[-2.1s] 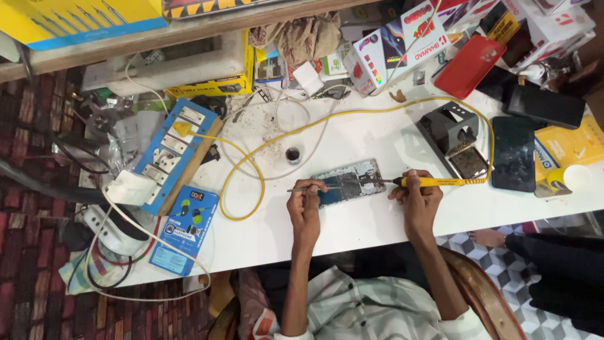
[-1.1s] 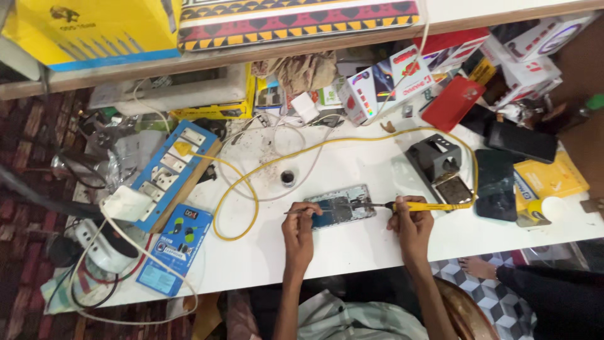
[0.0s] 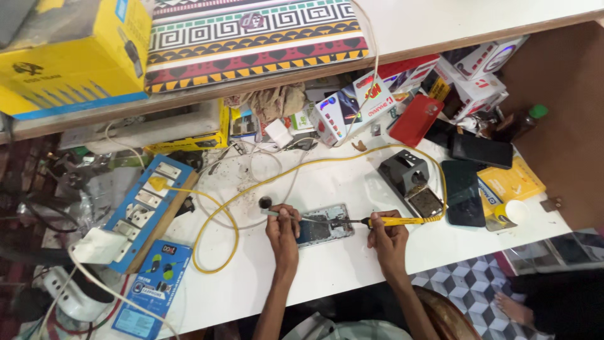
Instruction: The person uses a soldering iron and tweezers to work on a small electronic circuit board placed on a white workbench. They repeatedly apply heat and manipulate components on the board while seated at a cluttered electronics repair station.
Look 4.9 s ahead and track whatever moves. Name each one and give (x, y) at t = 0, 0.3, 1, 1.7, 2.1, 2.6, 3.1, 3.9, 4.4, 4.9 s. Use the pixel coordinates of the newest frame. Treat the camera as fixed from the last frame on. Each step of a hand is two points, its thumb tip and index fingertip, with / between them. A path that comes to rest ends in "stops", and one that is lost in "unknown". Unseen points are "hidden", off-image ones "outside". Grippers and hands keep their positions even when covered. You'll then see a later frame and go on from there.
metal tweezers: (288, 216) (281, 216) (337, 294) (274, 227) (279, 227) (278, 227) (281, 230) stops
left hand: (283, 209)/(292, 211) (280, 210)/(288, 209) outside/(343, 339) (271, 224)/(276, 214) (281, 222)/(290, 218) (283, 227)/(290, 225) (286, 227)/(292, 228) (287, 230)/(296, 231) (281, 228)/(289, 230) (283, 230)/(294, 232)

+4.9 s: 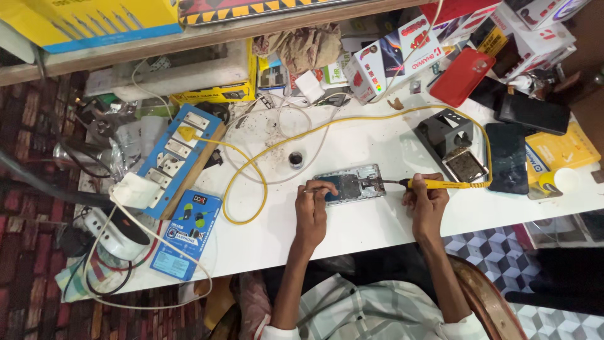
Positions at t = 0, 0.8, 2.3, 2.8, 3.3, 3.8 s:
left hand: (321, 187)/(332, 191) (324, 187)/(334, 191) (319, 185)/(324, 185) stops

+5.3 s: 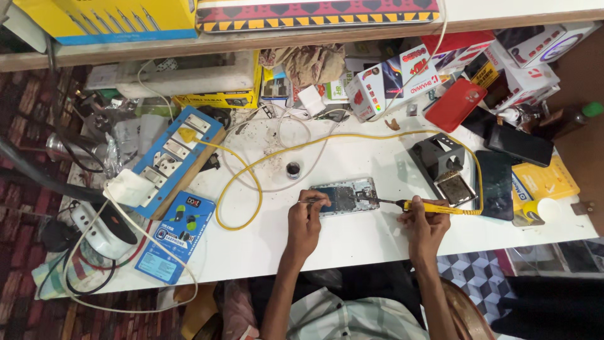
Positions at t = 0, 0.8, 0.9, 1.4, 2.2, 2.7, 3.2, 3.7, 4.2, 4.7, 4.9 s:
yellow soldering iron: (427, 208) (437, 208) (442, 206) (445, 208) (423, 200) (419, 199) (421, 198) (422, 197) (421, 194) (423, 198) (421, 202)
metal tweezers: (311, 201) (313, 199) (311, 200) (310, 200) (310, 199) (308, 198) (311, 200) (315, 200) (332, 208) hidden hidden
left hand: (321, 197)/(324, 197) (322, 196)/(327, 198) (320, 197)/(325, 200) (320, 196)/(322, 197) (320, 196)/(322, 197) (319, 195)/(320, 195) (321, 194)/(322, 194) (324, 196)/(326, 195) (341, 207)/(349, 213) (416, 284)/(432, 282) (430, 284)/(448, 278)
right hand: (417, 198)/(422, 203) (439, 199)/(433, 203) (445, 197)/(436, 203) (458, 200)/(446, 213) (419, 190)/(413, 196) (417, 191)/(417, 191) (413, 188)/(412, 191) (412, 188)/(409, 194) (412, 186)/(410, 196) (413, 188)/(409, 196) (411, 191)/(408, 199)

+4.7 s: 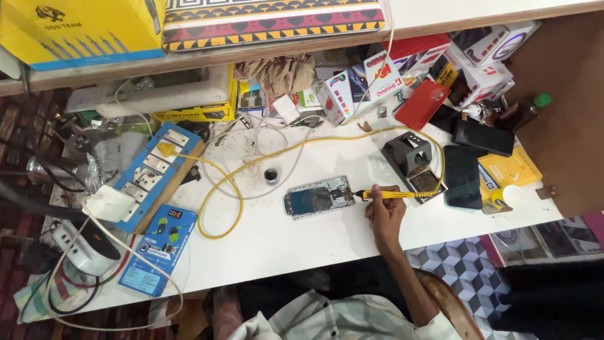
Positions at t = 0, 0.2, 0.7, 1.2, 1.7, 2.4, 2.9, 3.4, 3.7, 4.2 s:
yellow soldering iron: (387, 195) (386, 198) (386, 196) (384, 200) (386, 203) (395, 206) stops
left hand: (351, 268)/(371, 266) (360, 266)/(381, 260) (347, 265)/(378, 251) (273, 188)/(283, 178) (273, 186)/(281, 181) (285, 196)/(291, 194) (284, 195)/(291, 193) (283, 189)/(291, 189) (284, 196)/(292, 196) (287, 195)/(297, 201)
right hand: (377, 186)/(375, 194) (375, 189)/(375, 197) (378, 189)/(376, 197) (378, 191)/(376, 197) (381, 194)/(379, 197) (396, 197)/(391, 201) (396, 193)/(387, 203) (397, 190)/(389, 199) (397, 194)/(389, 202) (396, 194)/(385, 199)

